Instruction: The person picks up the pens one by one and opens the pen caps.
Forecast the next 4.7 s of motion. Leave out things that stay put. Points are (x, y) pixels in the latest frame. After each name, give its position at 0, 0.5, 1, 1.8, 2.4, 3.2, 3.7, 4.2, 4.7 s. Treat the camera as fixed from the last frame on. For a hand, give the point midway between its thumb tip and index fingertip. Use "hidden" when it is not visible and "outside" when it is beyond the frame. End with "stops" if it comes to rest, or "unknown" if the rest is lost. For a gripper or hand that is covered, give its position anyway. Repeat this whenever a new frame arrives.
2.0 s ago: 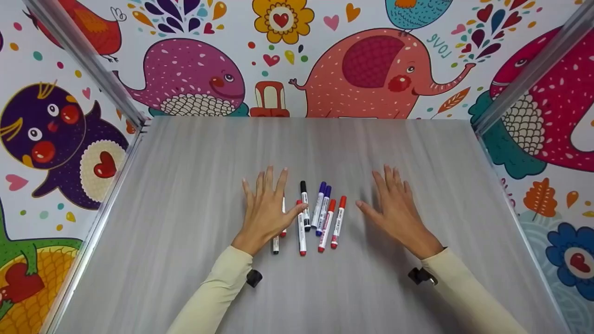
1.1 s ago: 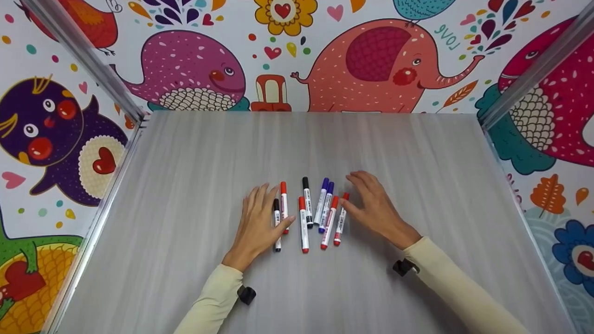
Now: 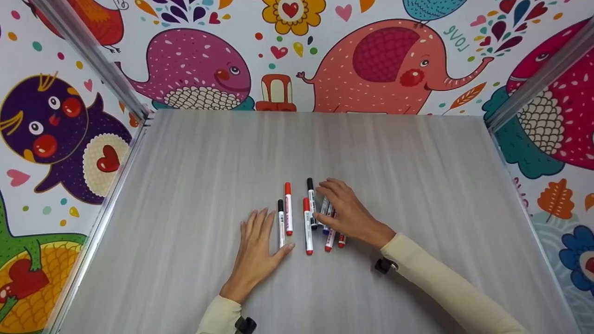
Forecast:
black marker with white barrel: (281, 226) (281, 226) (281, 226) (281, 226) (287, 225) (313, 224) (338, 227) (356, 229) (360, 229)
black marker cap: (280, 205) (280, 205) (280, 205) (280, 205) (281, 205) (303, 199) (325, 198) (341, 200) (358, 203)
left hand: (283, 232) (282, 245) (282, 252) (283, 250) (284, 247) (304, 238) (323, 238) (339, 239) (347, 234)
right hand: (314, 206) (300, 212) (290, 215) (278, 215) (277, 214) (299, 206) (323, 206) (338, 207) (353, 211)

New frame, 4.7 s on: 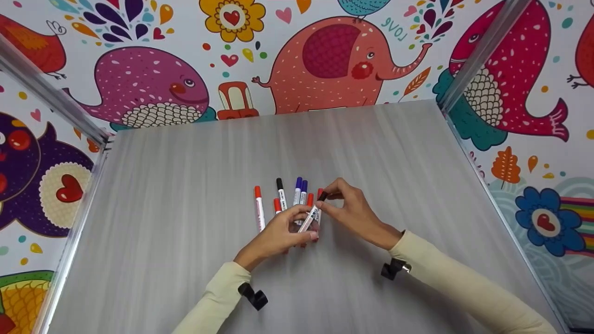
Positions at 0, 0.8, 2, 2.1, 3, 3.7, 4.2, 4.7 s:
black marker with white barrel: (310, 217) (310, 214) (310, 214) (311, 213) (312, 216) (314, 221) (285, 210) (268, 204)
black marker cap: (323, 196) (329, 206) hidden hidden hidden hidden (344, 195) (348, 187)
left hand: (317, 227) (318, 221) (314, 219) (313, 218) (312, 223) (315, 226) (294, 218) (276, 210)
right hand: (319, 204) (319, 211) (314, 220) (313, 220) (315, 224) (318, 227) (337, 201) (342, 192)

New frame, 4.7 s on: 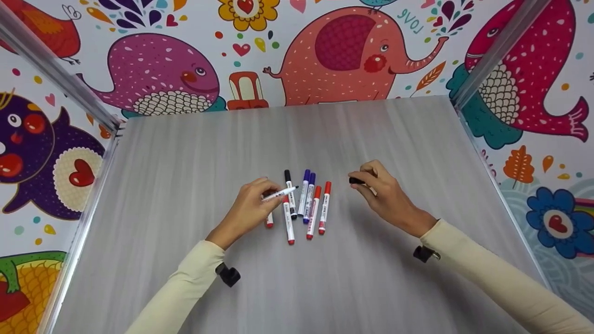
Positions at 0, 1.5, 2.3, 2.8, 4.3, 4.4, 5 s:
black marker with white barrel: (276, 195) (242, 190) (235, 189) (235, 189) (231, 180) stops
black marker cap: (356, 181) (372, 178) (377, 174) stops
left hand: (284, 201) (247, 195) (241, 193) (241, 192) (243, 210) (245, 212) (262, 228)
right hand: (350, 186) (370, 185) (374, 180) (374, 180) (333, 182) (329, 183) (302, 188)

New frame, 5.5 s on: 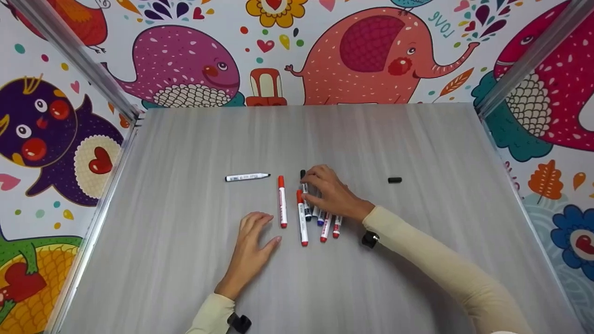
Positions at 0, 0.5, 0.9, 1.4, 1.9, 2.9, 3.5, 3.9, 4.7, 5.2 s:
red marker with white barrel: (282, 202) (282, 202) (282, 202) (281, 203) (282, 204) (306, 209) (318, 213) (316, 214) (321, 213) (323, 214)
red marker cap: (280, 182) (280, 182) (280, 182) (279, 183) (280, 184) (307, 183) (330, 193) (335, 201) (341, 210) (341, 213)
left hand: (276, 232) (283, 230) (285, 227) (284, 225) (286, 223) (306, 223) (320, 223) (320, 221) (328, 218) (331, 220)
right hand: (300, 194) (288, 194) (284, 193) (277, 192) (279, 193) (305, 191) (321, 200) (326, 210) (332, 217) (330, 222)

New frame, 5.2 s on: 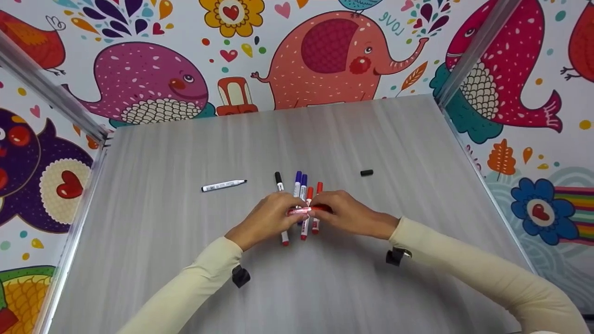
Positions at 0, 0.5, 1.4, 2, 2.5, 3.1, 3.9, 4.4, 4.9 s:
red marker with white barrel: (300, 212) (301, 210) (308, 210) (290, 205) (263, 203) (242, 205) (227, 203) (225, 198) (225, 196)
red marker cap: (317, 209) hidden hidden (331, 194) (337, 190) (346, 187) (360, 182) (366, 180) (370, 178)
left hand: (308, 217) (308, 216) (315, 215) (300, 211) (273, 209) (250, 210) (232, 207) (230, 204) (229, 202)
right hand: (307, 219) (307, 219) (310, 217) (323, 203) (331, 199) (344, 195) (359, 188) (364, 186) (367, 184)

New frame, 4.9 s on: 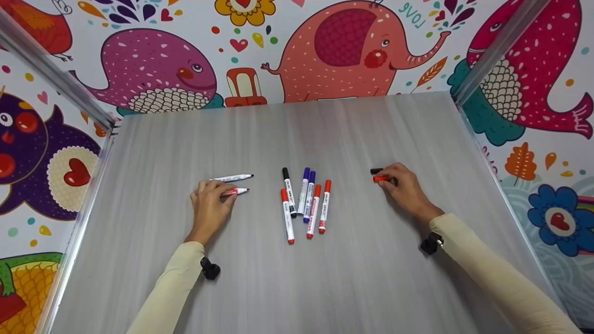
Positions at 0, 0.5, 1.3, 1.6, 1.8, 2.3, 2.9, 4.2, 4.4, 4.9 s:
left hand: (235, 196) (236, 193) (241, 195) (248, 201) (252, 204) (269, 219) (279, 232) (288, 239) stops
right hand: (377, 184) (378, 183) (373, 180) (366, 182) (362, 183) (344, 188) (321, 195) (283, 202) stops

